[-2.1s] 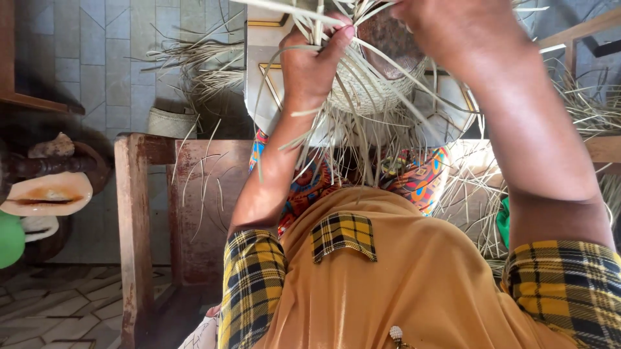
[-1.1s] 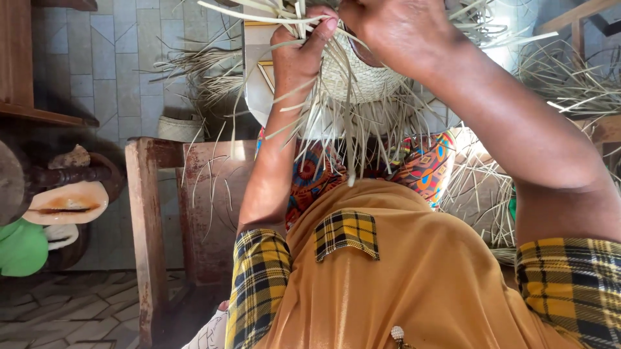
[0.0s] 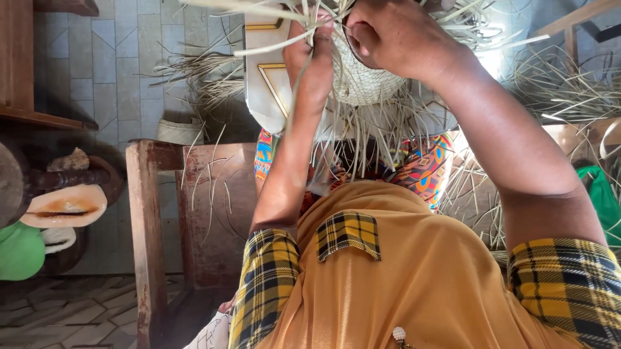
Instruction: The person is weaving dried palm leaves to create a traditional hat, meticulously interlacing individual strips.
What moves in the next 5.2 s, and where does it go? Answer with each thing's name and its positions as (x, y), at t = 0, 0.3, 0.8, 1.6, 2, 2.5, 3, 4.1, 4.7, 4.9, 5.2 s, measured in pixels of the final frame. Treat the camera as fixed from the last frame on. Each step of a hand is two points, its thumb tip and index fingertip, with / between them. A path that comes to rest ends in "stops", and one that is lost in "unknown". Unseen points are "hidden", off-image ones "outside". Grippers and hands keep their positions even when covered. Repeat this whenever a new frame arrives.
partly woven palm hat on wooden mold: (367, 80) (360, 78) (358, 84) (372, 76) (378, 80) (359, 88) (366, 77) (373, 77) (364, 79) (361, 78) (350, 86)
long dried palm strip: hidden hidden hidden hidden hidden hidden hidden (533, 305) (435, 305) stops
left hand: (327, 21)/(328, 17) (325, 20)/(323, 16) (345, 25)/(337, 21) (342, 25)/(338, 22) (342, 25)/(339, 25) (330, 53)/(318, 44) (300, 65)/(311, 72) (317, 84)/(314, 79) (314, 83)/(311, 78) stops
right hand: (363, 31)/(361, 45) (344, 46)/(360, 47) (369, 67)/(365, 77) (491, 131)/(481, 134) (460, 165)/(459, 163) (349, 77)/(350, 83) (371, 146)/(348, 140) outside (474, 93)/(475, 87) (337, 37)/(328, 36) (325, 55)/(305, 51)

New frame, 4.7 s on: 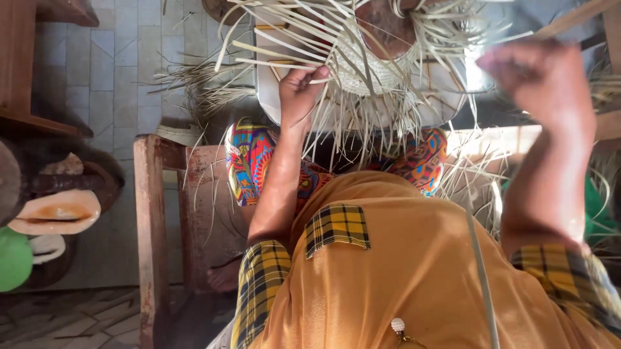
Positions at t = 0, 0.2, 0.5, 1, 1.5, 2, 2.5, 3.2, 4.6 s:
partly woven palm hat on wooden mold: (374, 68) (371, 67) (362, 73) (353, 82) (361, 82) (366, 83) (368, 79) (363, 77) (365, 74)
right hand: (476, 73)/(477, 68) (361, 17)/(351, 18) (341, 43)/(322, 40) (340, 59)/(333, 62) (335, 62)/(329, 65) (333, 75)/(326, 75) (332, 62)/(321, 57) (341, 54)/(332, 52) (333, 62)/(328, 60)

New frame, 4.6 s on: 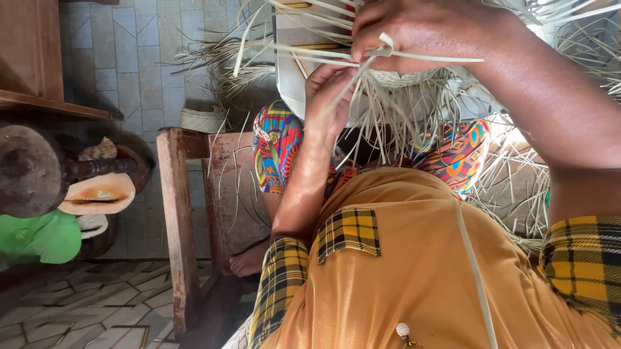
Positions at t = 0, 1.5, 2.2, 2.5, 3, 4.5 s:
left hand: (353, 72)/(352, 62) (357, 72)/(354, 64) (358, 71)/(354, 66) (356, 68)/(356, 64) (362, 67)/(363, 59) (360, 49)/(360, 37)
right hand: (364, 67)/(358, 65) (376, 57)/(355, 65) (378, 63)/(357, 65) (393, 58)/(359, 66) (387, 57)/(367, 58) (404, 36)/(366, 50)

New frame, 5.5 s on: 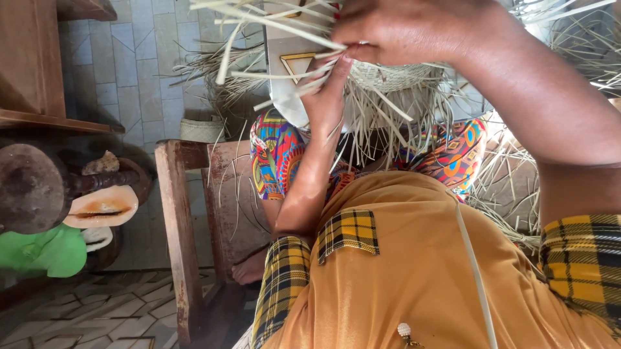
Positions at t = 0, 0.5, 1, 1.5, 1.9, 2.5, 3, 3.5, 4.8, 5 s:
partly woven palm hat on wooden mold: (398, 74) (398, 72) (401, 72) (403, 50) (391, 62) (388, 57) stops
thin dried palm strip: hidden hidden hidden hidden hidden hidden hidden hidden (596, 154) (563, 153)
left hand: (346, 59)/(341, 53) (349, 53)/(351, 49) (352, 56)/(348, 48) (354, 40)/(351, 40) (324, 47)/(334, 42) (296, 91)/(297, 88) (292, 134)/(292, 135) (290, 143)/(290, 135) (567, 160)/(579, 159) (513, 168)/(514, 167)
right hand: (344, 57)/(349, 55) (360, 51)/(352, 50) (354, 54)/(346, 50) (362, 110)/(363, 104) (420, 109)/(418, 107) (620, 140)/(604, 147) (568, 180)/(572, 184) (507, 163)/(507, 159) outside/(614, 143) outside

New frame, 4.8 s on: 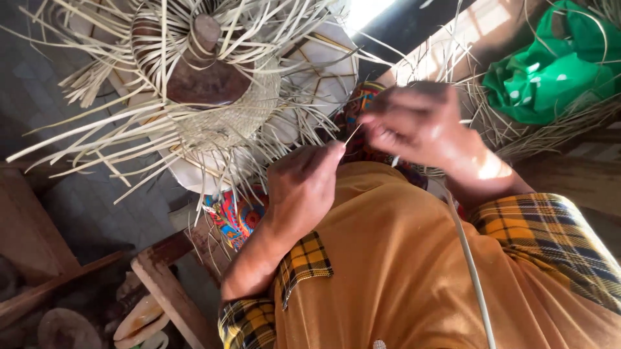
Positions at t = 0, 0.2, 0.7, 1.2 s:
thin dried palm strip: (353, 134) (350, 135) (303, 191) (208, 289)
left hand: (334, 151)/(343, 145) (303, 179)/(310, 174) (273, 212)/(276, 207) (197, 292)/(188, 286)
right hand: (370, 116)/(365, 115) (435, 70)/(438, 78) (332, 180)/(316, 152) (352, 148)/(354, 159)

